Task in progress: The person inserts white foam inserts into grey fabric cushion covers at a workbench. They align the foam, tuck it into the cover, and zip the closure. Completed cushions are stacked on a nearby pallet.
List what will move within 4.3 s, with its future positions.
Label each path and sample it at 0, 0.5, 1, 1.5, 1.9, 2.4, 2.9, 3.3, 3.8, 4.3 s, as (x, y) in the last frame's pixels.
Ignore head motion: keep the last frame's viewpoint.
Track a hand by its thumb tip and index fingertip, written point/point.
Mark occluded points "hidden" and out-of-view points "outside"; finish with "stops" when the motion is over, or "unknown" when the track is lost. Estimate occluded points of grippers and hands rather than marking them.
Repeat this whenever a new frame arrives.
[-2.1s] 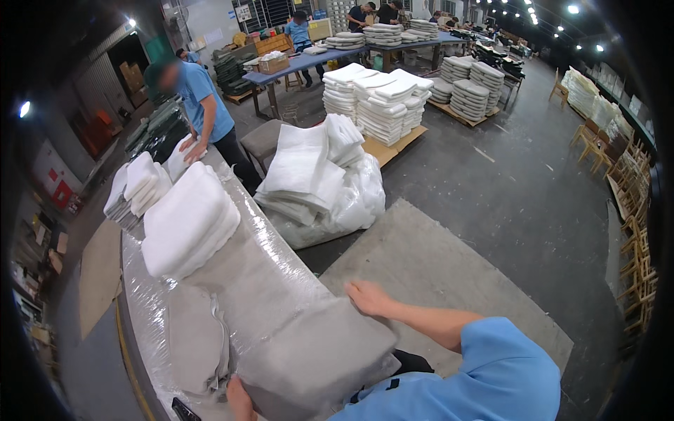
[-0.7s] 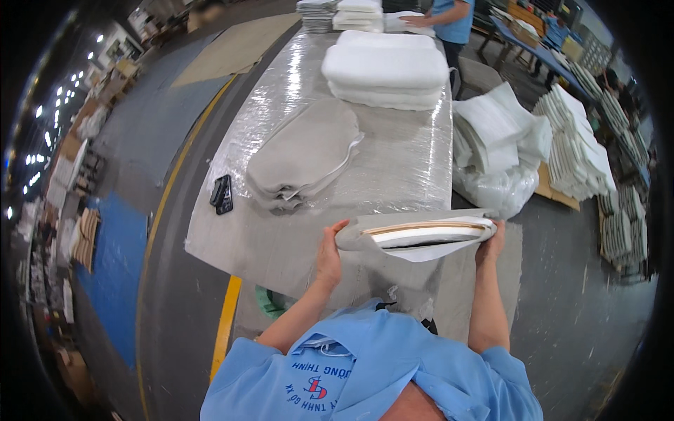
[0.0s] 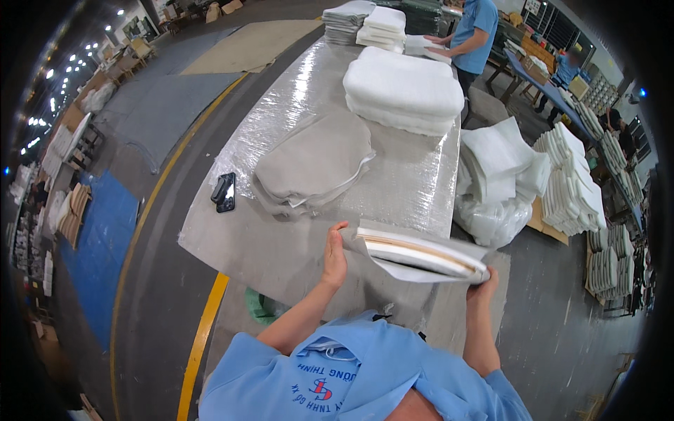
grey covered cushion: (417, 256) (405, 260) (413, 248) (392, 255) (408, 254) (415, 248) (406, 246) (410, 242) (416, 239) (413, 237)
left hand: (337, 231)/(346, 221) (382, 234)/(368, 222) (410, 200)/(414, 204) (394, 196)/(395, 197) (424, 196)/(424, 189) (436, 190)/(433, 188) (424, 167)/(424, 172) (430, 169)/(432, 172) (436, 170)/(438, 176) (434, 173)/(432, 176)
right hand: (491, 263)/(484, 260) (457, 292)/(453, 284) (413, 300)/(420, 304) (445, 224)/(438, 224) (437, 192)/(441, 183) (439, 192)/(439, 192) (459, 158)/(440, 158) (452, 162)/(438, 157) (450, 165)/(439, 159) (439, 164)/(428, 161)

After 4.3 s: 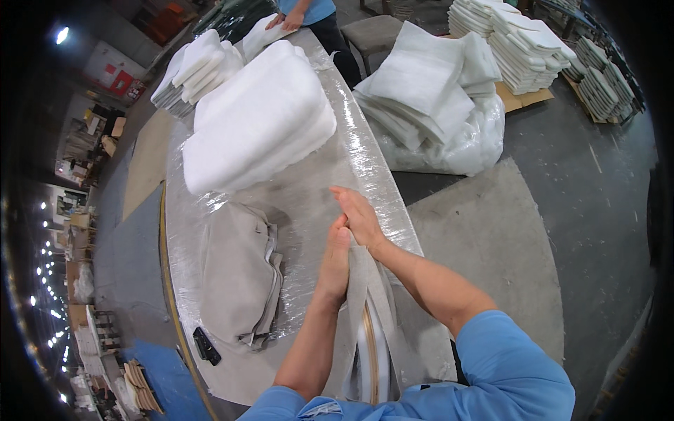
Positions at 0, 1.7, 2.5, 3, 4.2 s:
grey covered cushion: (369, 316) (401, 292) (387, 339) (392, 343) (383, 328)
left hand: (339, 227)/(348, 215) (282, 216)/(294, 216) (282, 317)/(304, 312) (259, 297)/(282, 294) (373, 321)/(370, 300)
right hand: (344, 194)/(333, 191) (465, 369)/(478, 344) (462, 338)/(466, 323) (466, 366)/(486, 332) (386, 305)/(372, 280)

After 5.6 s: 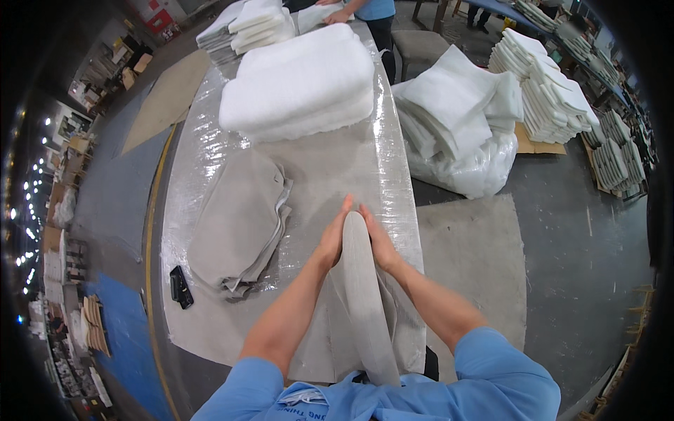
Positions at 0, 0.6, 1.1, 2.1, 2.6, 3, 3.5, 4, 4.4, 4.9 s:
grey covered cushion: (363, 295) (359, 298) (355, 293) (358, 300) (377, 287) (377, 286) (364, 282) (347, 283) (348, 285) (342, 325)
left hand: (343, 203)/(350, 198) (351, 179)/(357, 173) (322, 208)/(333, 199) (348, 297)/(358, 284) (365, 334)/(368, 315) (383, 343)/(380, 328) (338, 376)/(317, 352) (329, 364)/(301, 352) (341, 368)/(313, 364) (358, 400)/(339, 396)
right hand: (371, 210)/(363, 198) (369, 186)/(364, 168) (375, 214)/(363, 197) (378, 299)/(372, 276) (402, 342)/(385, 320) (396, 341)/(386, 322) (358, 339)/(367, 311) (381, 195)/(371, 201) (386, 198)/(367, 205) (336, 281)/(332, 256)

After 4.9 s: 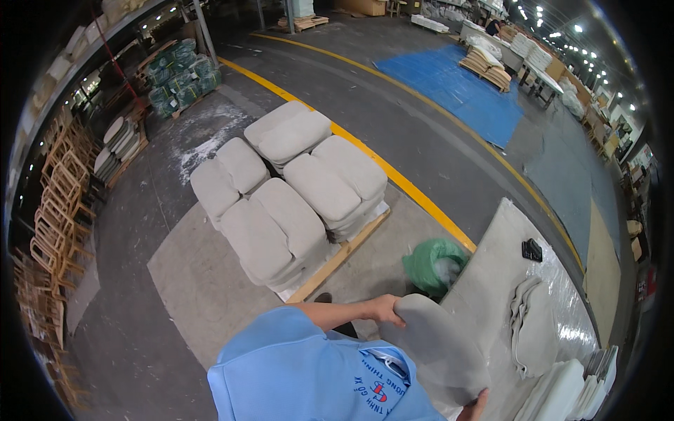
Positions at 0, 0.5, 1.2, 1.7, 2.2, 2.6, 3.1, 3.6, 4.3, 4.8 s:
grey covered cushion: (437, 347) (371, 281) (240, 175) (226, 157) (226, 157) hidden hidden hidden hidden hidden
white foam insert: (558, 395) (558, 395) (558, 395) (558, 395) (558, 395) (558, 395) (558, 395) (558, 405) (544, 413) (515, 369)
left hand: (405, 327)/(412, 312) (315, 259)/(316, 253) (178, 188)/(179, 196) (242, 305)/(240, 313) (272, 225)/(272, 218) (419, 221)/(423, 215) (479, 296)/(488, 285) (473, 294)/(485, 281) (477, 295)/(486, 282) (492, 288)/(500, 277)
right hand: (483, 382)/(482, 381) (427, 303)/(431, 290) (260, 130)/(274, 130) (351, 282)/(356, 287) (383, 279)/(385, 280) (451, 354)/(448, 350) (532, 399)/(531, 395) (562, 402)/(555, 396) outside (473, 404)/(479, 402)

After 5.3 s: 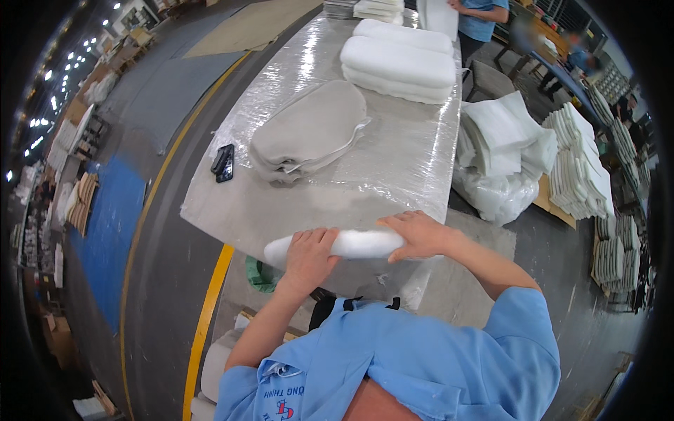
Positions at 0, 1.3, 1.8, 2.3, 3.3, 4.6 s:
white foam insert: (342, 246) (346, 255) (354, 259) (348, 260) (416, 268) (416, 268)
grey fabric cushion cover: (309, 123) (309, 123) (313, 120) (320, 97) (416, 221) (387, 255)
left hand: (342, 259)/(338, 234) (340, 265)/(343, 241) (310, 150)/(317, 154) (298, 77)/(300, 80) (359, 235)/(373, 239) (322, 239)/(344, 235)
right hand: (392, 256)/(383, 225) (421, 281)/(423, 264) (418, 285)/(423, 269) (416, 289)/(421, 273) (477, 207)/(462, 188) (479, 264)/(484, 255)

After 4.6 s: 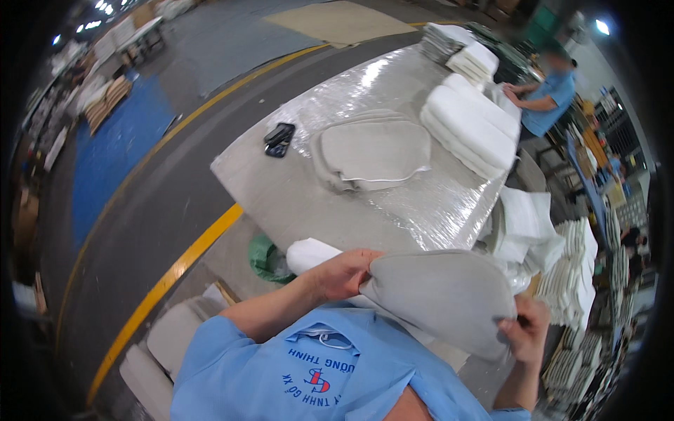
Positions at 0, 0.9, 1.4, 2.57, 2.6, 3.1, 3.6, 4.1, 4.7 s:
grey fabric cushion cover: (442, 297) (390, 283) (362, 274) (345, 266) (346, 262) (395, 261) (404, 258) (406, 263) (402, 290)
left hand: (385, 262)/(403, 265) (344, 243)/(350, 253) (327, 273)/(339, 273) (303, 260)/(307, 246) (302, 260)/(306, 245) (306, 251)/(311, 240) (312, 249)/(316, 239) (310, 250)/(315, 243) (304, 250)/(310, 243)
right hand: (502, 325)/(503, 320) (358, 259)/(359, 265) (327, 259)/(331, 257) (361, 237)/(361, 239) (373, 236)/(371, 243) (447, 272)/(448, 268) (456, 275)/(460, 273) (452, 284)/(455, 282) (452, 330)/(457, 320)

